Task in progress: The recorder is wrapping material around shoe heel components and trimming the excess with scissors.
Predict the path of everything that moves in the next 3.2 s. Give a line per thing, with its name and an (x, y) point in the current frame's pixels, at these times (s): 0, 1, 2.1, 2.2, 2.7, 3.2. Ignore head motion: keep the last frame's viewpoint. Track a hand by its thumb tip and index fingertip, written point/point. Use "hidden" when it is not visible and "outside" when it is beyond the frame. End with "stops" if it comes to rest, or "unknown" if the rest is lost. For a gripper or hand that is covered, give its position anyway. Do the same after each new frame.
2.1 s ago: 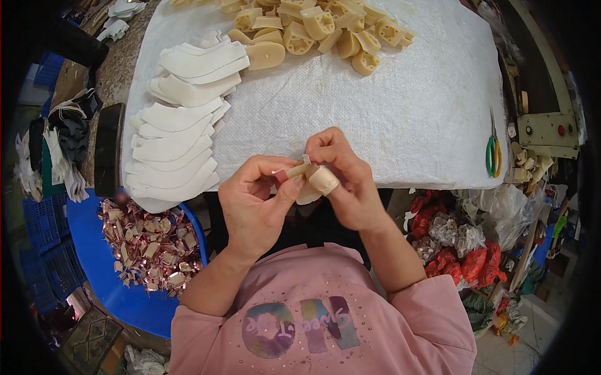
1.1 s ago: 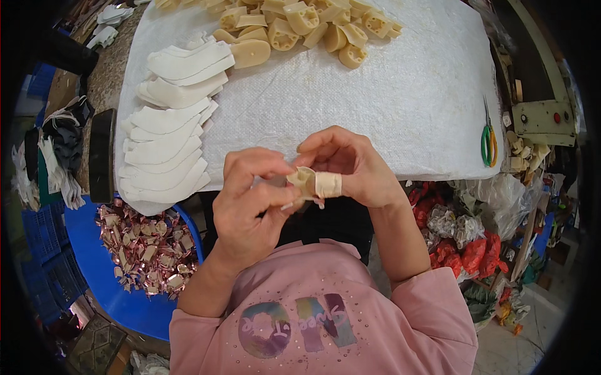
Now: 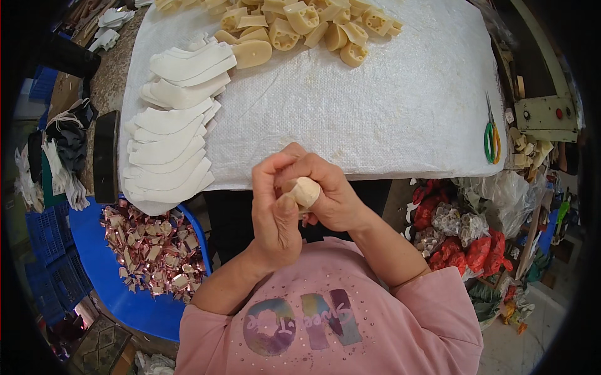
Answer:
beige heel with metallic pink wrap: (299, 199) (285, 171) (300, 183) (298, 180) (289, 175) (217, 182)
left hand: (289, 203)/(292, 151) (285, 207)/(265, 124) (314, 183)/(292, 160) (313, 178)/(290, 161) (299, 166)/(275, 156) (227, 180)/(196, 165)
right hand: (289, 190)/(280, 189) (291, 179)/(299, 153) (316, 159)/(296, 158) (310, 158)/(291, 154) (302, 160)/(284, 150) (285, 135)/(264, 124)

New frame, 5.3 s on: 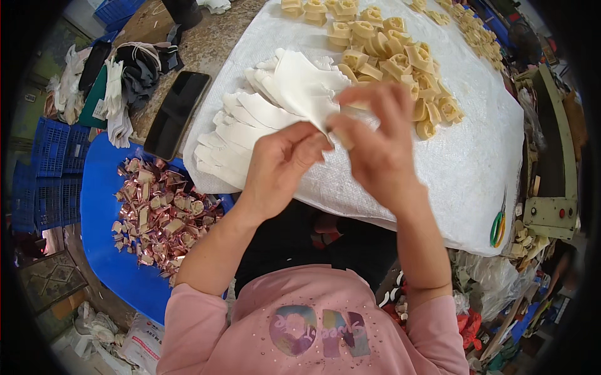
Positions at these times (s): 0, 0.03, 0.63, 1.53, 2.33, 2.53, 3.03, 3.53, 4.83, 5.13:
beige plastic heel: hidden hidden hidden hidden (407, 145) (406, 154) (375, 205) (368, 209) (364, 203) (361, 214)
curved white-backed metallic pink strip: (305, 98) (317, 133) (359, 152) (348, 171) (338, 173) (331, 173) (337, 178) (343, 192) (354, 200) (357, 212)
curved white-backed metallic pink strip: hidden hidden (334, 173) (291, 139) stops
left hand: (324, 142)/(331, 139) (323, 144)/(332, 146) (330, 178)/(343, 183) (343, 181)/(373, 176) (333, 173)/(346, 158) (325, 170)/(339, 156) (339, 182)/(356, 171) (340, 196)/(360, 192) (350, 203)/(359, 190) (364, 212)/(355, 208)
right hand: (351, 128)/(339, 118) (342, 142)/(331, 133) (394, 139)/(394, 127) (391, 196)/(391, 189) (401, 159)/(410, 138) (408, 168)/(415, 144) (380, 207)/(395, 195) (367, 208)/(388, 201) (364, 213)/(367, 200) (360, 223)/(361, 214)

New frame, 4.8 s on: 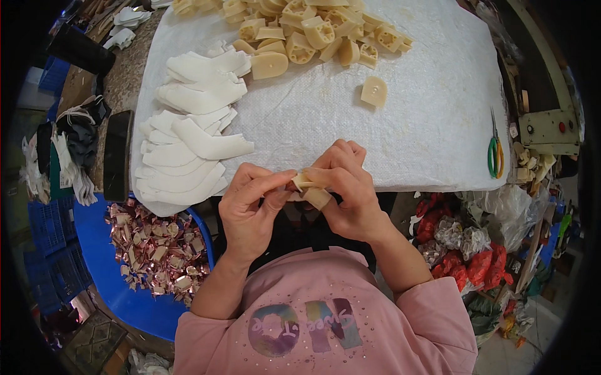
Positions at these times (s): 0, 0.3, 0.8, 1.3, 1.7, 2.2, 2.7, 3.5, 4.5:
beige plastic heel: (305, 184) (307, 197) (288, 181) (308, 206) (309, 193) (308, 210) (303, 188) (308, 186) (311, 216)
curved white-backed metallic pink strip: (293, 185) (302, 195) (280, 184) (318, 190) (311, 185) (313, 198) (279, 184) (307, 174) hidden
left hand: (288, 190)/(292, 172) (307, 195)/(297, 193) (282, 198)/(285, 190) (296, 215)/(300, 212) (302, 204)/(306, 202) (299, 213)/(299, 218) (294, 190)/(286, 175) (312, 203)/(303, 196) (294, 217)/(298, 162)
right hand: (315, 193)/(305, 181) (315, 205)/(305, 197) (302, 204)/(299, 188) (345, 188)/(329, 178) (330, 195)/(313, 183) (311, 206)/(302, 183) (317, 182)/(306, 159) (320, 190)/(310, 160) (297, 198)/(290, 198)

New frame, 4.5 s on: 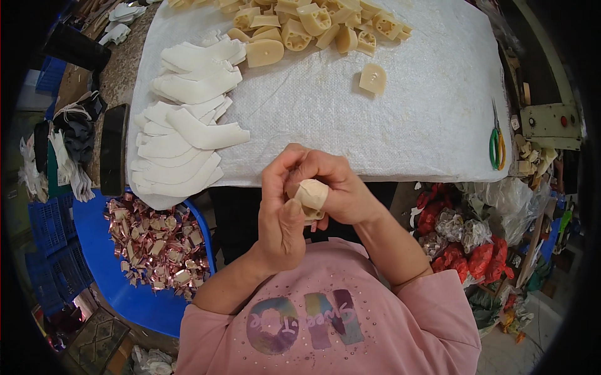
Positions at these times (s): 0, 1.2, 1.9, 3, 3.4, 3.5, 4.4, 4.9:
beige plastic heel: (309, 206) (292, 183) (299, 193) (270, 177) (282, 170) (281, 172) (271, 168) (146, 230)
curved white-backed metallic pink strip: hidden (292, 198) (303, 209) (285, 184) (296, 175) (296, 176) (286, 172) (149, 222)
left hand: (290, 207)/(295, 150) (310, 206)/(285, 157) (309, 198)/(287, 171) (286, 180)/(253, 156) (296, 178)/(267, 151) (298, 179)/(269, 150) (289, 175)/(260, 151) (157, 227)/(134, 226)
right hand: (294, 188)/(287, 188) (307, 178)/(304, 168) (309, 166)/(300, 171) (385, 210)/(378, 205) (385, 242)/(384, 239) (380, 241)/(379, 238) (372, 237)/(371, 234) (391, 238)/(385, 231)

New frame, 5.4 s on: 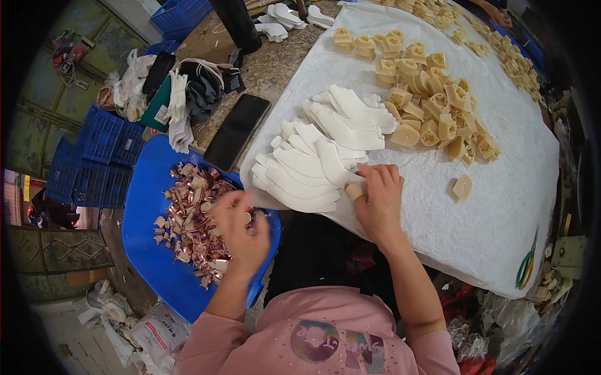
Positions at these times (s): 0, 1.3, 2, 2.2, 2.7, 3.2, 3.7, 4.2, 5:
beige plastic heel: (462, 187) (453, 233) (400, 239) (396, 236) (392, 229) (397, 235) (391, 248) (385, 228) (400, 239)
curved white-backed metallic pink strip: (337, 172) (378, 212) (382, 223) (378, 223) (379, 226) (389, 234) (395, 225) (402, 216) (403, 236)
left hand: (254, 217)/(248, 198) (367, 208)/(381, 204) (376, 225)/(393, 216) (375, 228)/(390, 216) (373, 227)/(378, 221) (378, 235)/(385, 226) (392, 247)/(387, 244) (371, 239)/(377, 238) (382, 244)/(387, 245)
right hand: (362, 190)/(364, 170) (449, 238)/(464, 226) (396, 239)/(410, 234) (394, 237)/(406, 229) (394, 247)/(396, 238) (395, 246)/(396, 236) (385, 262)/(385, 249) (402, 248)/(411, 237) (404, 248)/(395, 232)

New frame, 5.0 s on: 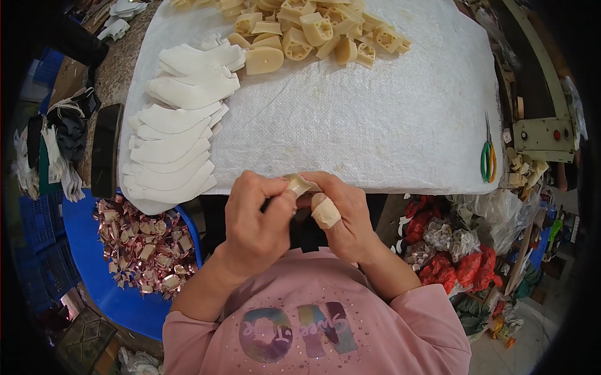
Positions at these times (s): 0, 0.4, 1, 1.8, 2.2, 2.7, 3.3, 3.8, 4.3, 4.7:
beige plastic heel: (300, 187) (302, 211) (300, 193) (300, 192) (291, 202) (305, 212) (292, 197) (284, 186) (301, 182) (309, 198)
curved white-backed metallic pink strip: (305, 182) (310, 200) (277, 186) (300, 178) (278, 190) (290, 196) (292, 189) (271, 175) (302, 184) (300, 211)
left hand: (286, 199)/(290, 200) (296, 215)/(288, 223) (290, 192)/(284, 181) (300, 204)/(291, 199) (282, 191)/(299, 157) (286, 216)/(291, 152) (280, 189)/(276, 154) (243, 194)/(266, 134) (314, 220)/(287, 149) (302, 204)/(306, 171)
right hand: (315, 195)/(299, 178) (309, 220)/(294, 183) (311, 186)/(304, 172) (306, 200)/(294, 168) (292, 218)/(290, 175) (296, 190)/(284, 193) (297, 207)/(280, 174) (318, 181)/(314, 146) (306, 196)/(306, 169) (322, 176)/(315, 184)

